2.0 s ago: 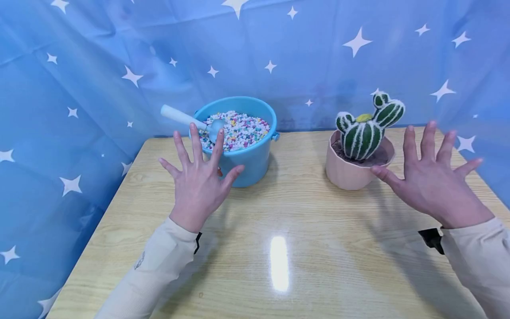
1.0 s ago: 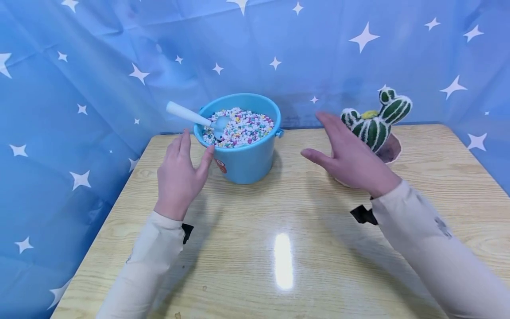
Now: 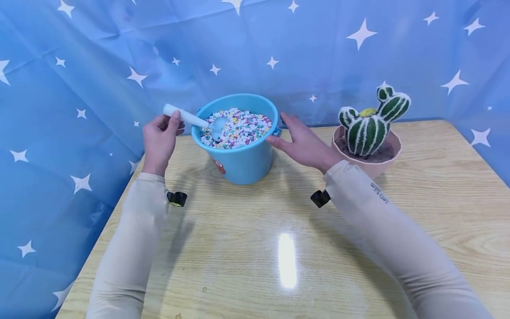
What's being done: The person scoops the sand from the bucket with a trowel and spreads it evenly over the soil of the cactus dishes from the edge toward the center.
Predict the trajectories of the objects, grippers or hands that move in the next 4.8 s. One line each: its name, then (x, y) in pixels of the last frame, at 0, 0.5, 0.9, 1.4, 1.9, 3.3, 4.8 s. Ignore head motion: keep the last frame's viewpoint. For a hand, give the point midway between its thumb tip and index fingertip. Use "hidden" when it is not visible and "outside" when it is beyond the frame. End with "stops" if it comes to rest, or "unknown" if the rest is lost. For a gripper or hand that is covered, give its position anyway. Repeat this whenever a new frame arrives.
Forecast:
light blue trowel with white handle: (198, 121) (200, 119) (200, 115) (201, 114) (197, 115) (186, 129) (199, 122)
left hand: (186, 112) (185, 105) (187, 98) (189, 95) (182, 93) (162, 115) (168, 117)
right hand: (278, 122) (274, 123) (274, 129) (275, 128) (275, 128) (274, 131) (291, 128)

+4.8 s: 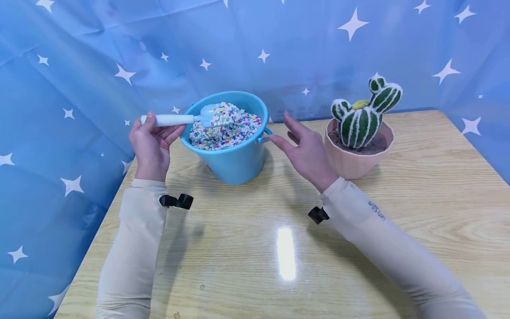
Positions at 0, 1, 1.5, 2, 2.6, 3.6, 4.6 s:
light blue trowel with white handle: (190, 119) (223, 107) (242, 105) (253, 102) (268, 109) (287, 111) (291, 115)
left hand: (157, 114) (186, 99) (205, 94) (216, 93) (232, 99) (254, 97) (262, 95)
right hand: (284, 122) (355, 138) (385, 137) (396, 135) (391, 134) (383, 137) (379, 141)

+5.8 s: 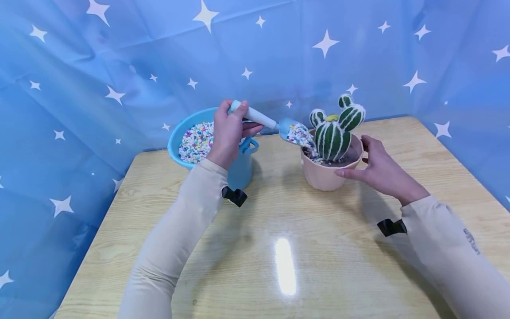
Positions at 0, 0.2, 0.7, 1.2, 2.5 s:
light blue trowel with white handle: (273, 124) (273, 123) (274, 120) (274, 119) (261, 115)
left hand: (251, 104) (252, 102) (253, 98) (256, 96) (242, 92)

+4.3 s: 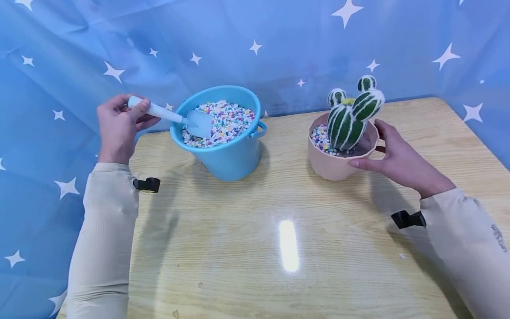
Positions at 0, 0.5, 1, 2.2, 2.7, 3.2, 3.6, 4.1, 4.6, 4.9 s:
light blue trowel with white handle: (174, 117) (180, 120) (181, 119) (196, 106) (221, 102) (246, 100) (263, 104) (275, 110) (276, 114) (278, 116)
left hand: (154, 99) (156, 104) (154, 109) (163, 100) (188, 92) (211, 87) (231, 87) (247, 89) (251, 90) (253, 90)

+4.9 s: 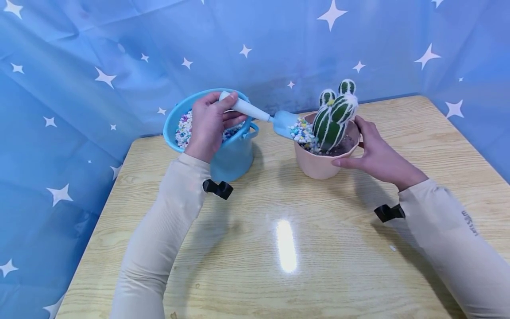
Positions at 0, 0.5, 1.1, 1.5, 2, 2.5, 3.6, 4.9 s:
light blue trowel with white handle: (267, 117) (268, 117) (269, 117) (272, 117) (274, 114) (238, 99) (155, 98) (168, 124)
left hand: (242, 93) (245, 92) (247, 89) (252, 87) (256, 80) (210, 71) (142, 58) (138, 106)

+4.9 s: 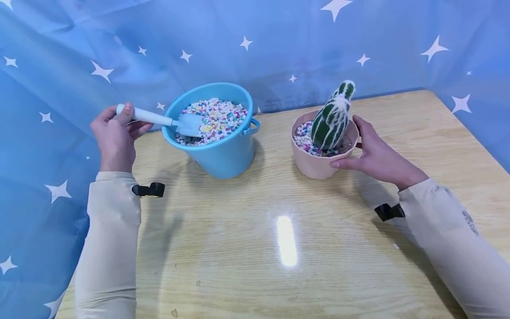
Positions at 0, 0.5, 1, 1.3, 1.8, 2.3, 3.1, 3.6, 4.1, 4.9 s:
light blue trowel with white handle: (166, 121) (170, 121) (170, 116) (178, 109) (184, 108) (209, 100) (241, 101) (251, 103) (255, 107) (259, 111)
left hand: (135, 102) (141, 108) (137, 108) (143, 102) (149, 100) (173, 90) (210, 84) (223, 80) (229, 83) (233, 82)

